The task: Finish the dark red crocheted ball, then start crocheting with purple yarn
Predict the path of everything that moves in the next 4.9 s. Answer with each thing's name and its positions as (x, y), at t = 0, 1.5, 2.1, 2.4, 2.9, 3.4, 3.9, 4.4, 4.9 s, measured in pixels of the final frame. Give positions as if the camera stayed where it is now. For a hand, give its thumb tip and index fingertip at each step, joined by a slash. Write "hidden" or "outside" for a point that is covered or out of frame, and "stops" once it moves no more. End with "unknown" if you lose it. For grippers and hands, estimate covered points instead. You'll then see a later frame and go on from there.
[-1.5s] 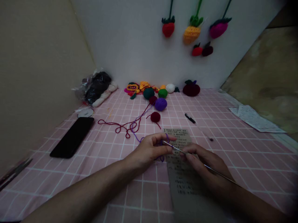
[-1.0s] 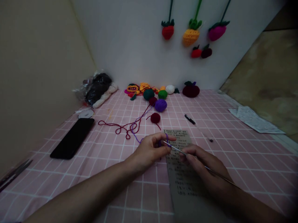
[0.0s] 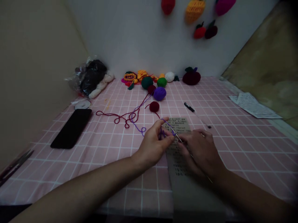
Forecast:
metal crochet hook: (189, 152) (199, 148) (200, 146) (200, 144) (198, 144) (189, 152) (190, 152) (196, 150) (200, 151)
purple yarn crochet piece: (172, 133) (165, 126) (169, 130) (168, 128) (168, 129) (172, 133) (173, 133) (172, 133) (168, 130)
left hand: (176, 137)/(170, 119) (169, 131)/(170, 118) (174, 137)/(176, 125) (171, 130)/(175, 124) (173, 133)/(174, 123) (175, 136)/(169, 119) (178, 137)/(169, 120) (177, 139)/(175, 123) (173, 135)/(171, 120)
right hand: (180, 143)/(175, 139) (191, 146)/(185, 145) (191, 140)/(185, 143) (191, 137)/(185, 142) (189, 138)/(184, 143) (180, 144)/(176, 143) (181, 143)/(177, 143) (187, 145)/(183, 145) (189, 145)/(184, 147)

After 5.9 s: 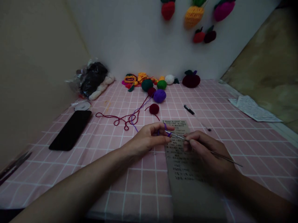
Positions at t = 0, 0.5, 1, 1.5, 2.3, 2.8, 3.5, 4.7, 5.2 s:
metal crochet hook: (201, 147) (199, 146) (190, 155) (201, 156) (206, 150) (202, 149) (196, 152) (192, 155) (199, 155)
purple yarn crochet piece: (168, 133) (168, 132) (172, 135) (169, 135) (166, 132) (168, 134) (168, 133) (174, 140) (171, 137)
left hand: (173, 140)/(174, 129) (173, 137)/(172, 125) (177, 140)/(171, 125) (174, 141)/(174, 127) (168, 136)/(172, 127) (174, 141)/(175, 132) (173, 139)/(170, 122) (180, 145)/(174, 126) (175, 143)/(173, 125)
right hand: (190, 141)/(187, 147) (189, 140)/(185, 146) (181, 146)/(178, 147) (188, 147)/(185, 151) (195, 144)/(194, 153) (190, 142)/(188, 150) (184, 145)/(181, 148) (182, 147)/(177, 146) (186, 148)/(183, 150)

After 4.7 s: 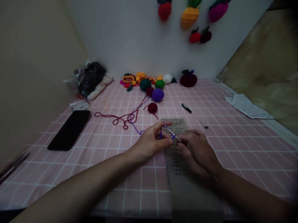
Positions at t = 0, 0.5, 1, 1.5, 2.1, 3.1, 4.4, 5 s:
metal crochet hook: (189, 151) (196, 151) (201, 149) (202, 145) (202, 146) (202, 152) stops
purple yarn crochet piece: (172, 137) (169, 135) (166, 131) (164, 131) (165, 130) (166, 131) (167, 133) (164, 134)
left hand: (178, 141)/(172, 124) (173, 140)/(171, 123) (168, 136)/(168, 120) (165, 134)/(169, 123) (168, 135)/(169, 122) (169, 137)/(169, 120) stops
right hand: (180, 144)/(175, 144) (184, 144)/(181, 147) (190, 142)/(188, 149) (192, 139)/(191, 147) (191, 139)/(189, 147) (190, 143)/(188, 151) (188, 141)/(182, 153) (189, 142)/(184, 155)

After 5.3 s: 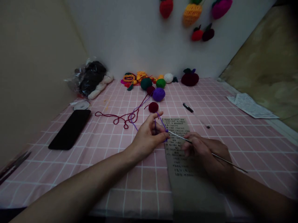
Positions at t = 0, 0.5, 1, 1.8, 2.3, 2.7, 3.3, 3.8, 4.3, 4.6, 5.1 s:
metal crochet hook: (204, 150) (204, 151) (204, 150) (203, 149) (204, 150) (198, 153) (197, 153) (197, 152) (197, 155) (194, 155) (197, 152)
purple yarn crochet piece: (166, 131) (166, 131) (166, 130) (165, 130) (165, 130) (168, 132) (170, 133) (171, 135) (174, 138) (177, 139) (172, 135)
left hand: (172, 135)/(163, 114) (171, 135)/(164, 115) (171, 136)/(165, 112) (171, 136)/(165, 113) (170, 135)/(164, 114) (173, 137)/(165, 117) (174, 139)/(167, 121) (174, 141)/(164, 117) (179, 144)/(168, 120) (180, 143)/(168, 118) (176, 140)/(167, 119)
right hand: (193, 140)/(186, 152) (193, 141)/(186, 153) (194, 139)/(187, 153) (193, 140)/(187, 153) (193, 140)/(186, 153) (184, 145)/(181, 151) (186, 144)/(178, 148) (183, 143)/(179, 150) (184, 146)/(180, 153) (182, 144)/(182, 152) (185, 146)/(184, 152)

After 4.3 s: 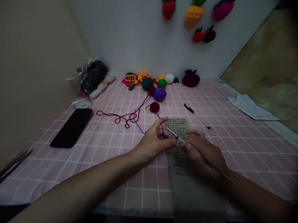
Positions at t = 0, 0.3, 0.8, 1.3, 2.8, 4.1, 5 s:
metal crochet hook: (198, 154) (195, 154) (199, 151) (204, 152) (204, 149) (201, 148) (198, 145)
purple yarn crochet piece: (176, 138) (178, 138) (174, 134) (171, 132) (171, 134) (169, 133) (173, 138)
left hand: (181, 143)/(169, 120) (182, 143)/(169, 118) (177, 139)/(169, 118) (174, 136)/(166, 117) (175, 140)/(173, 123) (174, 139)/(167, 116) (180, 147)/(175, 125)
right hand: (186, 145)/(182, 152) (183, 143)/(183, 152) (186, 145)/(185, 152) (191, 145)/(190, 153) (191, 141)/(187, 150) (187, 140)/(182, 148) (180, 139)/(183, 148)

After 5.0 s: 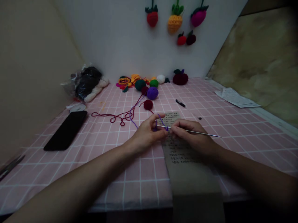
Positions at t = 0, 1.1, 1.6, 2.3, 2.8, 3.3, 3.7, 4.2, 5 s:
metal crochet hook: (189, 131) (188, 128) (188, 137) (188, 137) (191, 130) (196, 125) (191, 126) (191, 131) (198, 126)
purple yarn crochet piece: (166, 128) (166, 130) (167, 132) (167, 131) (167, 128) (167, 128) (166, 127) (165, 127) (169, 121)
left hand: (172, 134)/(167, 117) (172, 134)/(167, 118) (172, 135)/(168, 119) (171, 134)/(168, 119) (171, 132)/(166, 117) (171, 131)/(167, 116) (172, 131)/(167, 116) (170, 130)/(161, 112) (158, 122)/(158, 113)
right hand: (172, 128)/(176, 136) (172, 127)/(178, 133) (172, 132)/(174, 140) (171, 132)/(171, 136) (174, 126)/(177, 135) (178, 125)/(181, 131) (175, 125)/(175, 129) (174, 126)/(167, 129) (182, 120)/(174, 122)

